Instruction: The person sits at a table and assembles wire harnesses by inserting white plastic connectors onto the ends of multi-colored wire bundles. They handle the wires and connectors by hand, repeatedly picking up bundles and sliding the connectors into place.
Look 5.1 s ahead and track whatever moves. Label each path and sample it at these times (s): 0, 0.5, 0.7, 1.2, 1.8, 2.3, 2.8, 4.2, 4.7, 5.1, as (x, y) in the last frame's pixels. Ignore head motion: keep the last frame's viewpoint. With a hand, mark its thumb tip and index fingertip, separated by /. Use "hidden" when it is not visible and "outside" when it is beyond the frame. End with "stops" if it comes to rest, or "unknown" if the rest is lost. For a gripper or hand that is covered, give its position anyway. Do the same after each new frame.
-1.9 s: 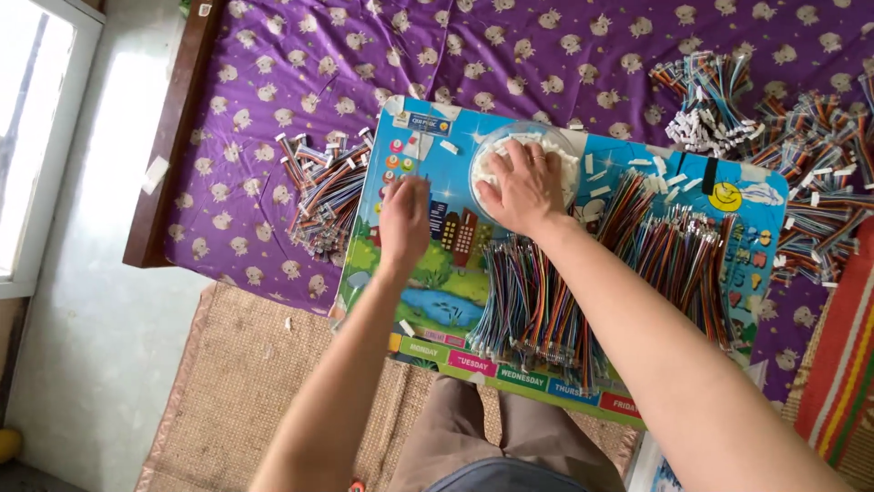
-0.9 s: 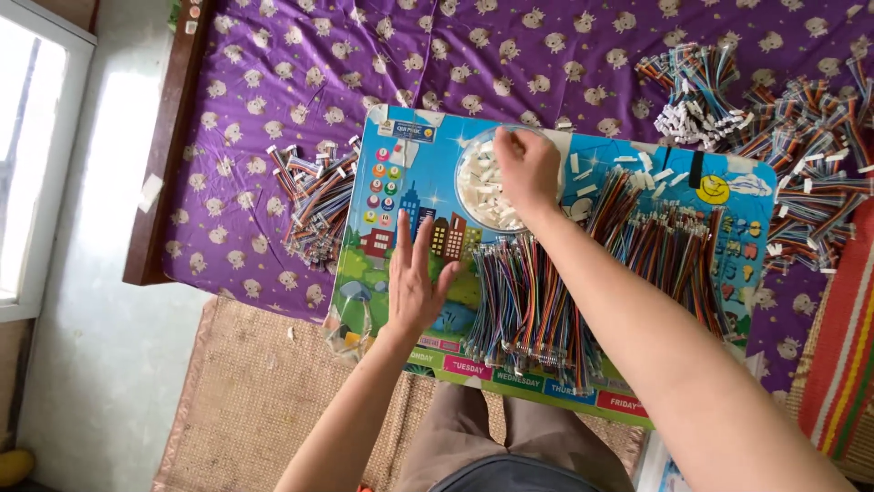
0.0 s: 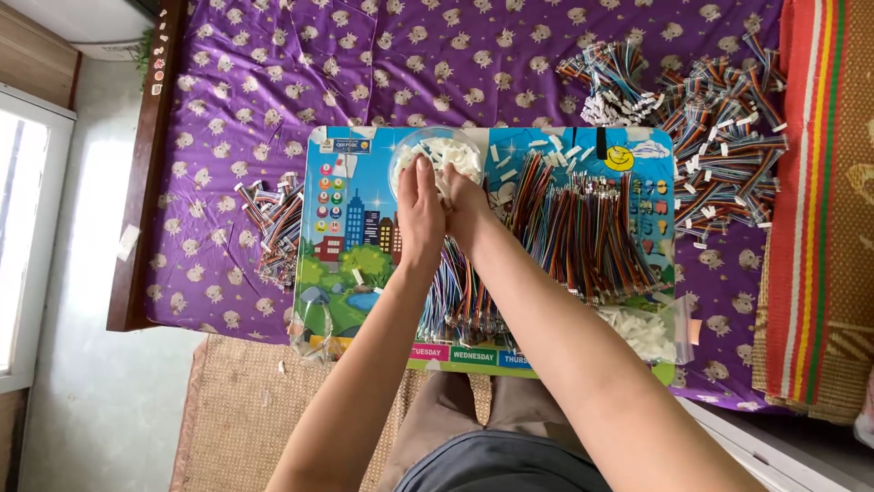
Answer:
handful of white plastic connectors: hidden (600, 254) (645, 288) (627, 327) (616, 335) (601, 353) (595, 362) (623, 343) (616, 338) (617, 338)
multi-colored wire bundle: hidden hidden hidden (563, 242) (594, 251) (562, 251) (536, 273) (532, 347) (541, 363) (537, 360)
left hand: (428, 157)/(421, 151) (540, 290)/(527, 271) (547, 297)/(525, 272) (551, 258)/(549, 257) (576, 275)/(568, 285) (579, 297)/(564, 305) (556, 252)/(564, 271) (567, 284)/(567, 296) (592, 321)/(580, 340) (582, 318)/(579, 336)
right hand: (456, 164)/(438, 174) (600, 219)/(588, 215) (652, 246)/(633, 245) (611, 278)/(597, 292) (597, 283)/(585, 302) (576, 314)/(564, 325) (553, 337)/(558, 346) (603, 298)/(600, 334) (586, 290)/(569, 296) (589, 288)/(581, 304)

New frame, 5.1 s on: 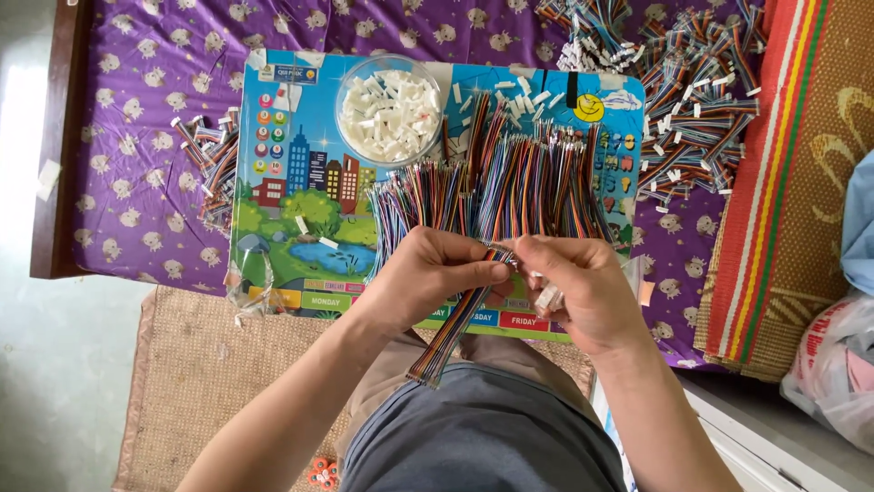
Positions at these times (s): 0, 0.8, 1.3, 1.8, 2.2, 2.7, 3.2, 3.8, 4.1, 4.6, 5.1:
handful of white plastic connectors: (548, 294) (545, 279) (539, 295) (561, 306) (569, 310) (569, 316) (565, 318) (559, 298) (550, 293) stops
multi-colored wire bundle: (460, 316) (446, 298) (446, 302) (435, 313) (435, 310) (432, 305) (430, 306) (429, 303) (439, 303) stops
small white plastic connector: hidden (526, 245) (499, 255) (514, 284) (520, 286) (514, 292) (512, 298) (508, 300) (508, 286) stops
left hand: (510, 272)/(504, 290) (495, 256)/(502, 258) (500, 278)/(508, 278) (495, 300)/(499, 303) (499, 310)/(501, 308) (495, 308)/(496, 307) (495, 312)/(500, 311) (489, 308)/(492, 310) (495, 295)/(492, 312) (493, 286)/(497, 318) (495, 292)/(493, 310)
right hand: (524, 240)/(513, 258) (541, 240)/(505, 225) (521, 261)/(500, 249) (528, 288)/(512, 272) (535, 294)/(519, 275) (524, 297)/(510, 281) (520, 299)/(509, 286) (514, 304)/(506, 294) (509, 289)/(508, 283) (516, 286)/(515, 281) (510, 288)/(507, 284)

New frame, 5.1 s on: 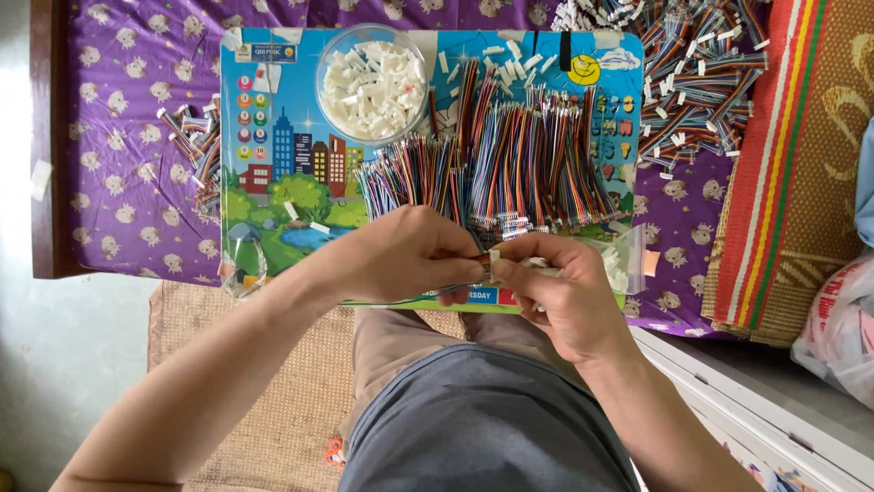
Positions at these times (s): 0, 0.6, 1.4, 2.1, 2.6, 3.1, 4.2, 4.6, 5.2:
handful of white plastic connectors: (539, 269) (526, 280) (533, 281) (532, 280) (532, 281) (563, 273) (530, 295) (531, 324) (549, 301)
multi-colored wire bundle: (421, 287) (424, 273) (408, 262) (405, 250) (403, 241) (293, 228) (276, 215) stops
multi-colored wire bundle: hidden hidden hidden hidden hidden hidden (467, 211) (449, 262) (450, 332)
small white plastic connector: (494, 262) (488, 260) (495, 252) (496, 248) (495, 248) (345, 162) (292, 165) stops
left hand: (478, 269)/(478, 289) (472, 265)/(455, 283) (477, 247)/(475, 253) (470, 257)/(459, 263) (479, 256)/(480, 253) (339, 178)/(340, 181) (503, 270)/(508, 287) (434, 184)/(451, 187) (512, 284)/(508, 297)
right hand: (496, 265)/(494, 261) (491, 261)/(488, 258) (499, 254)/(494, 246) (499, 250)/(493, 242) (501, 250)/(491, 246) (557, 213)/(535, 222) (484, 301)/(495, 314) (482, 342)/(473, 341) (513, 240)/(504, 260)

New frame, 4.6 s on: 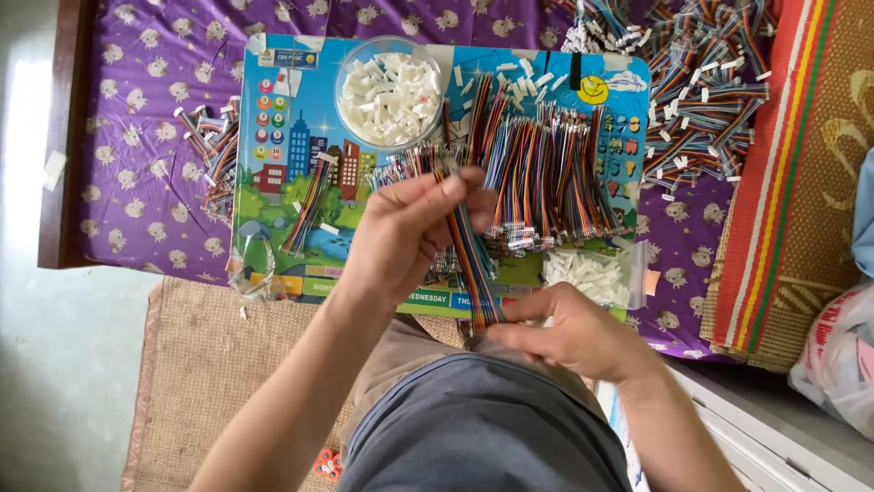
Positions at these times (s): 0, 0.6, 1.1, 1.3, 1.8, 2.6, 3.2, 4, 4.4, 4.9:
handful of white plastic connectors: (545, 324) (566, 298) (571, 301) (573, 303) (564, 307) (560, 308) (557, 292) (549, 295) (552, 303) (549, 293)
multi-colored wire bundle: (470, 257) (468, 324) (466, 331) (466, 334) (461, 331) (474, 294) (481, 278) (454, 302) (448, 323) (439, 309)
left hand: (462, 179)/(478, 182) (533, 278)/(528, 291) (532, 287)/(523, 307) (529, 291)/(521, 310) (523, 284)/(511, 299) (522, 265)/(526, 275) (510, 263)/(518, 267) (499, 269)/(508, 273) (505, 306)/(505, 315) (497, 289)/(498, 298)
right hand: (496, 340)/(487, 338) (534, 238)/(524, 258) (534, 249)/(521, 259) (531, 252)/(520, 260) (526, 243)/(512, 258) (523, 243)/(515, 252) (537, 235)/(510, 242) (526, 266)/(504, 257) (509, 294)/(491, 277) (516, 283)/(502, 272)

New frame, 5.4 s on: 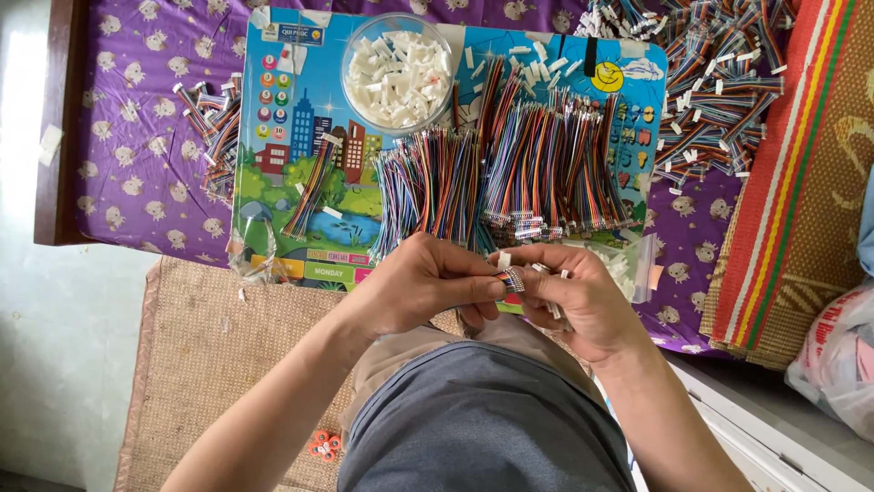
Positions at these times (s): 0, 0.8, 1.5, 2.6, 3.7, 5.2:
handful of white plastic connectors: (550, 290) (569, 299) (560, 278) (548, 279) (556, 284) (550, 273)
multi-colored wire bundle: (444, 309) (427, 306) (430, 305) (451, 299) (425, 306) (445, 278)
small white plastic connector: (504, 261) (515, 283) (508, 279) (503, 279) (506, 283) (506, 267)
left hand: (503, 295)/(506, 303) (493, 301)/(493, 309) (491, 295)/(495, 303) (480, 275)/(484, 299) (489, 271)/(475, 289) (488, 270)/(474, 286)
right hand: (514, 277)/(500, 260) (526, 290)/(513, 273) (508, 274)/(503, 265) (502, 282)/(500, 276) (506, 284)/(503, 276) (502, 269)/(503, 262)

